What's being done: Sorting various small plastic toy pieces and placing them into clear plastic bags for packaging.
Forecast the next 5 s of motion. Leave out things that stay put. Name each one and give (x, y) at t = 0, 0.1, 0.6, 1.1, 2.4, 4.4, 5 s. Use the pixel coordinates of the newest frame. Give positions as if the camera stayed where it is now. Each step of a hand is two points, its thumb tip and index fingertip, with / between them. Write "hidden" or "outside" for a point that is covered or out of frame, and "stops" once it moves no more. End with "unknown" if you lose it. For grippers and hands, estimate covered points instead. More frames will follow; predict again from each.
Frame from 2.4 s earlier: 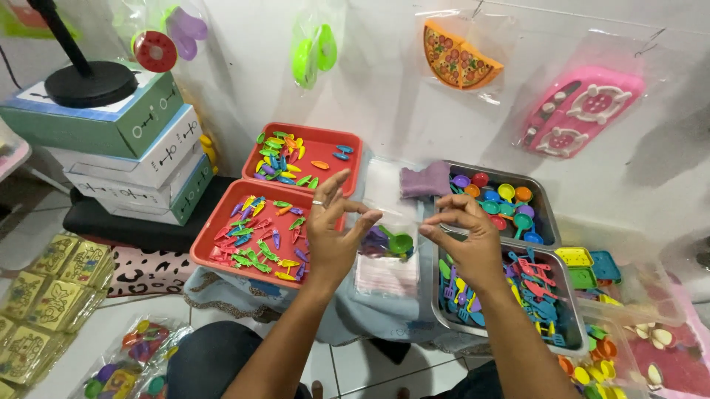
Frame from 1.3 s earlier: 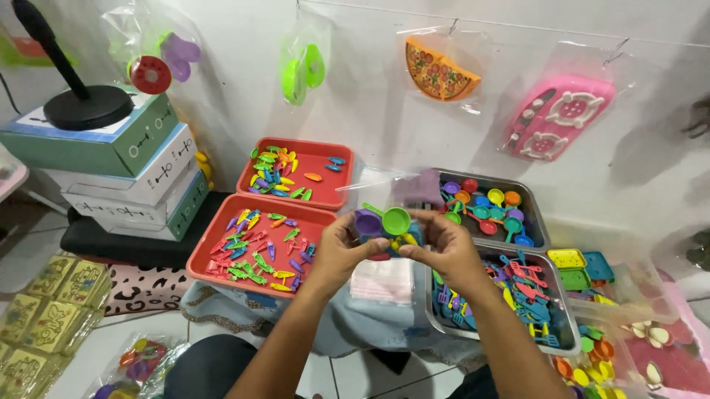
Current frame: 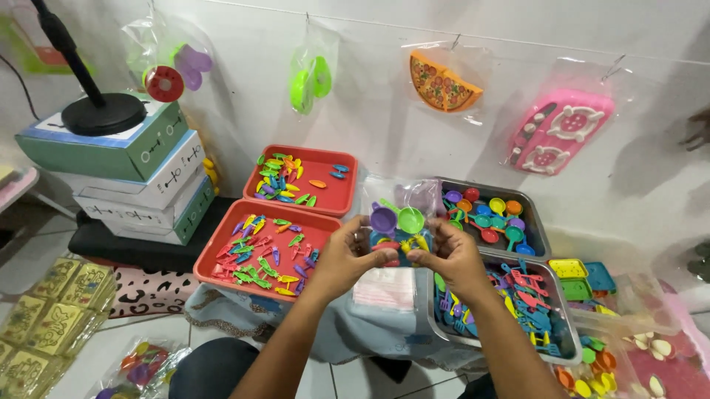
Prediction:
clear bag of toy kitchenware: (398, 228) (399, 228) (401, 227) (338, 265) (155, 392) hidden hidden
orange toy stove: hidden hidden hidden hidden hidden (539, 226) (528, 247)
left hand: (393, 258)/(383, 227) (394, 258)/(386, 241) (396, 266)/(387, 236) (339, 297)/(329, 261) (168, 394)/outside (373, 250)/(375, 235) unknown
right hand: (410, 255)/(417, 228) (411, 254)/(417, 228) (411, 251)/(416, 228) (382, 285)/(388, 218) (247, 370)/(244, 360) (572, 249)/(579, 248) (510, 257)/(514, 260)

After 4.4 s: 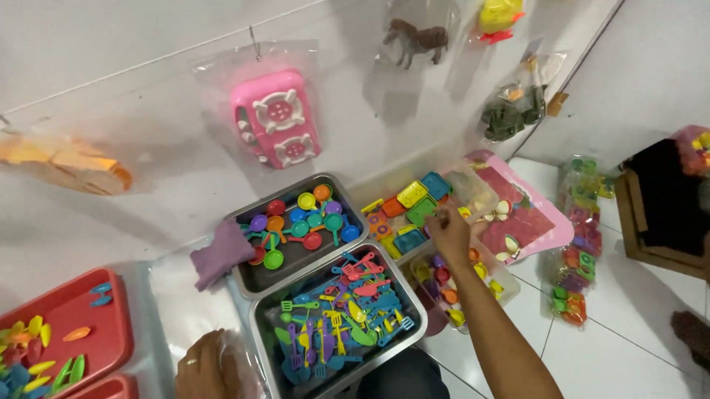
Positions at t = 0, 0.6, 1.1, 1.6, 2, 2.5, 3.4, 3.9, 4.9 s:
orange toy stove: (393, 207) (400, 210) (418, 200) (189, 392) (96, 362) (103, 375) (72, 368) (77, 375) outside
purple cloth: (222, 254) (222, 254) (222, 254) (222, 254) (193, 246) (226, 231) (129, 386) (127, 391) (179, 351)
right hand: (429, 218)/(435, 212) (390, 226)/(395, 225) (419, 221)/(439, 193) outside/(246, 331) (210, 294)/(191, 257) (214, 231)/(219, 225) outside/(87, 395) outside (169, 393)/(139, 353)

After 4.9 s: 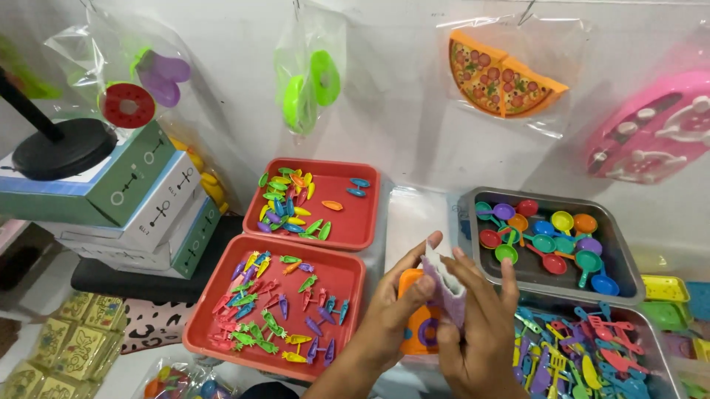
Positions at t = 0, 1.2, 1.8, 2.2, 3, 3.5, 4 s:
orange toy stove: (418, 314) (413, 283) (389, 274) (384, 286) (379, 267) (377, 257) (384, 263)
purple cloth: (446, 288) (426, 297) (403, 311) (415, 316) (392, 305) (384, 308) (397, 301)
left hand: (432, 283)/(439, 237) (398, 263)/(429, 230) (351, 247)/(401, 220) (346, 244)/(393, 221) (350, 255)/(400, 233) (356, 247)/(400, 229) (369, 254)/(404, 224)
right hand: (451, 322)/(443, 270) (438, 340)/(423, 282) (410, 353)/(401, 299) (428, 342)/(411, 292) (398, 350)/(400, 283) (396, 348)/(394, 280) (403, 350)/(400, 278)

